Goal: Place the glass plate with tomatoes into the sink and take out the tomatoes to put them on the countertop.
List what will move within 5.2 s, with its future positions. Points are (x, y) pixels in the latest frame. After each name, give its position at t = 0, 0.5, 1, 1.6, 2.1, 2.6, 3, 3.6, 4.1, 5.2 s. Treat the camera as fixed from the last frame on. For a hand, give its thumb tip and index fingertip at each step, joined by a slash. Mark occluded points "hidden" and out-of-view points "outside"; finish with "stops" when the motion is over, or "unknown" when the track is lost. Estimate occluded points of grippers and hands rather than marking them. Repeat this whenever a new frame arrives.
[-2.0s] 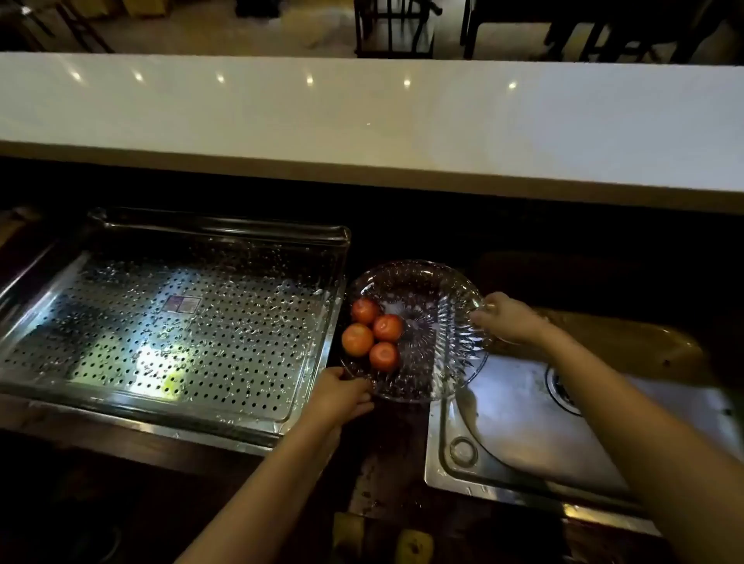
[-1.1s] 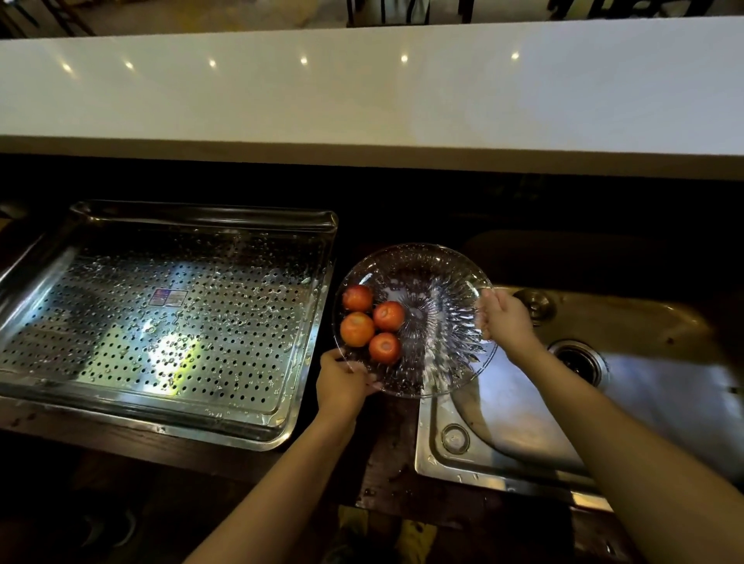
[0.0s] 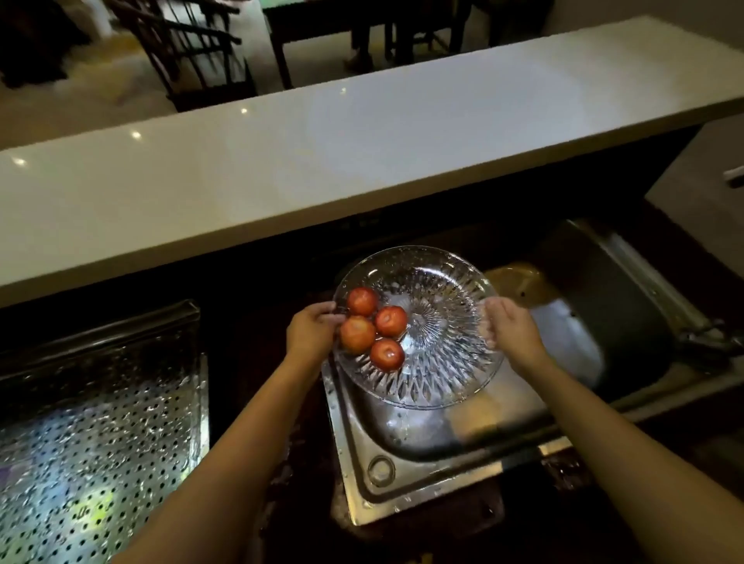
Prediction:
clear patterned glass plate: (418, 327) (477, 323) (477, 337) (471, 344) stops
dark red tomato: (362, 301) (430, 300) (439, 319) (435, 332) (439, 326) (435, 320) (378, 311) (278, 375) (276, 375) hidden
pinkish red oval tomato: (392, 321) (456, 319) (460, 336) (456, 344) (459, 339) (459, 332) (404, 296) (294, 348) (292, 348) hidden
large orange tomato: (357, 334) (426, 329) (436, 347) (433, 357) stops
small red tomato: (387, 355) (452, 348) (458, 361) (454, 370) stops
left hand: (344, 319)/(346, 308) (407, 318)/(414, 311) (424, 336)/(418, 335) (415, 339)/(415, 340) (444, 326)/(432, 339) (444, 327)/(431, 314) (389, 320)/(371, 295) (296, 378)/(267, 360) (296, 377)/(263, 359) (344, 339)/(330, 316)
right hand: (490, 300)/(477, 314) (543, 302)/(539, 315) (526, 315)/(526, 331) (516, 323)/(528, 335) (462, 353)/(450, 327) (459, 343)/(449, 323) (402, 311)/(394, 284) (295, 363)/(286, 335) (294, 363)/(286, 332) (373, 335)/(353, 301)

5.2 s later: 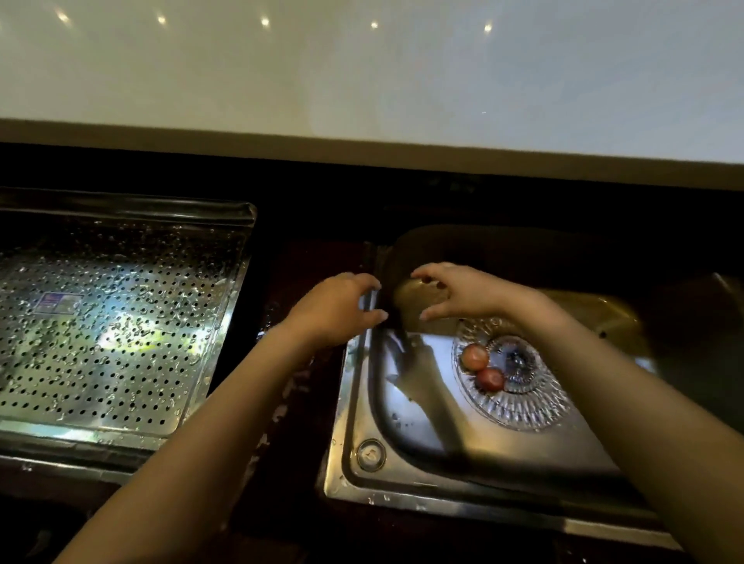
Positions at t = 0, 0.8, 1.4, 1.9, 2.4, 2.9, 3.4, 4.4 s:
large orange tomato: (474, 358) (474, 358) (477, 357) (442, 322) (319, 343) (308, 346) stops
small red tomato: (491, 380) (491, 380) (494, 379) (477, 332) (354, 326) (336, 325) stops
left hand: (386, 309)/(381, 277) (481, 366)/(478, 336) (479, 370)/(481, 338) (448, 341)/(441, 301) (329, 362)/(308, 322) (324, 360)/(295, 326) (325, 363)/(293, 323) (463, 338)/(451, 313)
right hand: (419, 316)/(411, 269) (522, 394)/(524, 370) (492, 389)/(493, 365) (474, 346)/(470, 314) (351, 344)/(349, 309) (329, 338)/(335, 303) (331, 341)/(340, 302) (516, 372)/(515, 356)

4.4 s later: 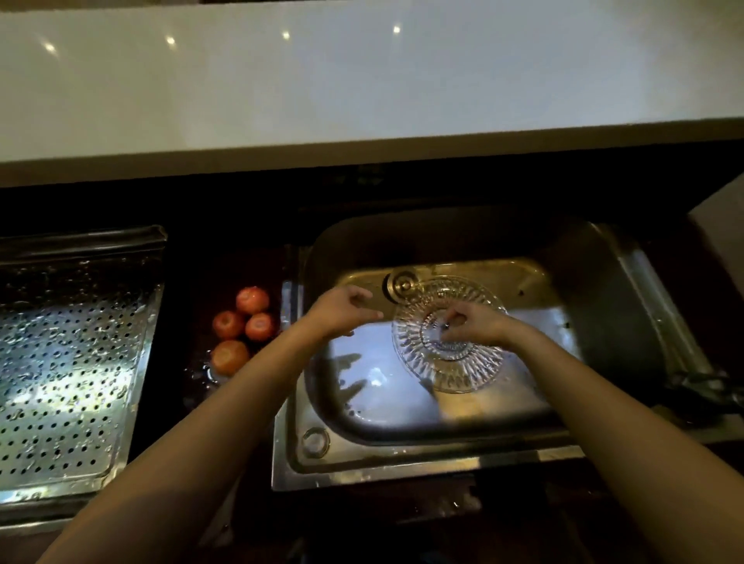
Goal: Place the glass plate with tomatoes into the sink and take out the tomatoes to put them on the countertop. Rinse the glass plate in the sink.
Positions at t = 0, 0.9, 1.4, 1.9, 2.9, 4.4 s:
clear patterned glass plate: (451, 334) (452, 333) (475, 327) (540, 296) (604, 279) (672, 297)
left hand: (383, 316)/(373, 296) (406, 326)/(409, 328) (419, 299)/(416, 302) (469, 256)/(478, 260) (515, 244)/(530, 245) (628, 348)/(651, 305)
right hand: (439, 338)/(439, 325) (502, 350)/(515, 347) (541, 351)/(547, 343) outside (723, 340)/(685, 353) outside

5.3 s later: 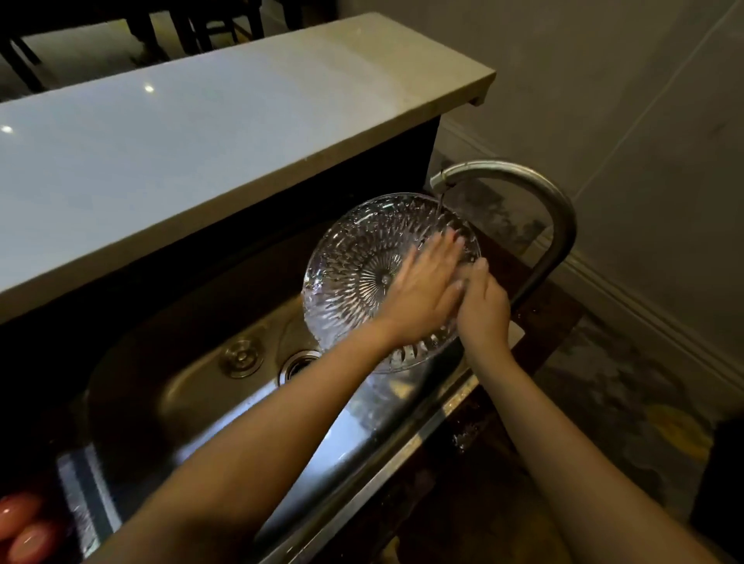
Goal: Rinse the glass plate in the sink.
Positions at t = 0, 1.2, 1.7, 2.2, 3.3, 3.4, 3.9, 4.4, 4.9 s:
clear patterned glass plate: (391, 281) (359, 263) (340, 277) (362, 267) (377, 282) (388, 277) (390, 280) (385, 290) (379, 272)
left hand: (459, 278)/(454, 235) (283, 246)/(305, 245) (265, 272)/(288, 269) (304, 290)/(292, 296) (452, 264)/(448, 225) (443, 252)/(445, 217) (325, 282)/(331, 283) (369, 365)/(352, 301) (352, 296)/(360, 289)
right hand: (484, 259)/(449, 273) (400, 254)/(426, 223) (391, 293)/(392, 257) (429, 236)/(412, 240) (458, 245)/(437, 247) (470, 244)/(439, 241) (469, 235)/(441, 241) (465, 245)/(436, 253) (447, 238)/(435, 244)

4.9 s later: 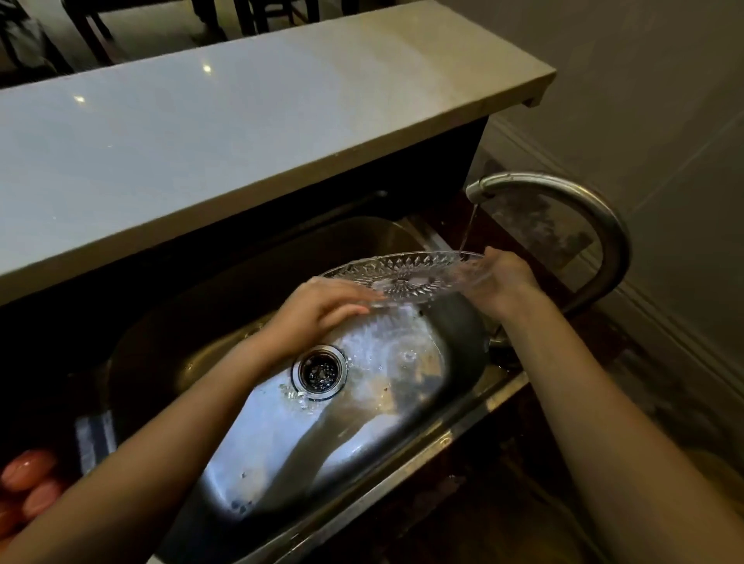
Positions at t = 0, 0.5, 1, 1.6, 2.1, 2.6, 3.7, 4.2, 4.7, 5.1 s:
clear patterned glass plate: (401, 279) (383, 258) (421, 282) (412, 298) (405, 292) (428, 284) (420, 302) (379, 300) (398, 273) (400, 276)
left hand: (368, 303)/(378, 296) (300, 253)/(323, 260) (405, 277)/(382, 251) (403, 224)/(400, 212) (475, 227)/(472, 201) (463, 300)/(452, 256) (379, 223)/(402, 245) (327, 295)/(339, 283) (345, 295)/(348, 274) (348, 309)/(345, 307)
right hand: (479, 250)/(465, 253) (460, 245)/(441, 259) (498, 252)/(474, 268) (510, 252)/(482, 272) (501, 255)/(469, 265) (511, 245)/(478, 250) (478, 238)/(458, 270) (390, 351)/(387, 329) (469, 245)/(456, 246) (472, 258)/(456, 251)

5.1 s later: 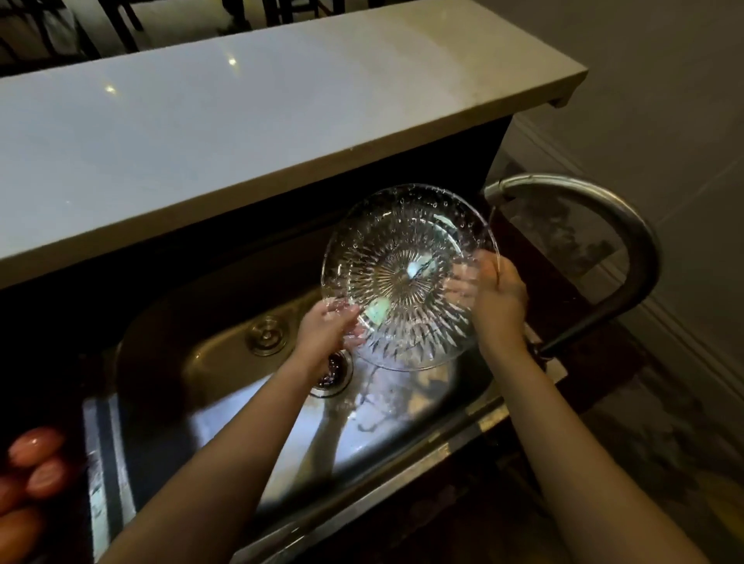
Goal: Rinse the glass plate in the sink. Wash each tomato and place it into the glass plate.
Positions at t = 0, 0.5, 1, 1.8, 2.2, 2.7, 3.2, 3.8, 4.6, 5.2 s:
clear patterned glass plate: (410, 277) (314, 389) (280, 398) (276, 409) stops
large orange tomato: (16, 534) (16, 534) (16, 534) (16, 534) (16, 534) (18, 528) (84, 502) (358, 300) (458, 264) hidden
left hand: (356, 308)/(353, 306) (223, 405)/(240, 414) (215, 434)/(212, 434) (216, 453)/(214, 454) (76, 546)/(61, 539) (42, 531)/outside (103, 519)/(61, 486) (375, 326)/(356, 272) (457, 243)/(462, 248) (480, 232)/(483, 233)
right hand: (486, 262)/(470, 254) (376, 386)/(369, 386) (335, 359)/(327, 355) (320, 372)/(333, 357) (198, 513)/(215, 486) (182, 556)/(207, 524) outside/(196, 532) (362, 266)/(341, 292) (456, 246)/(436, 258) (467, 231)/(443, 246)

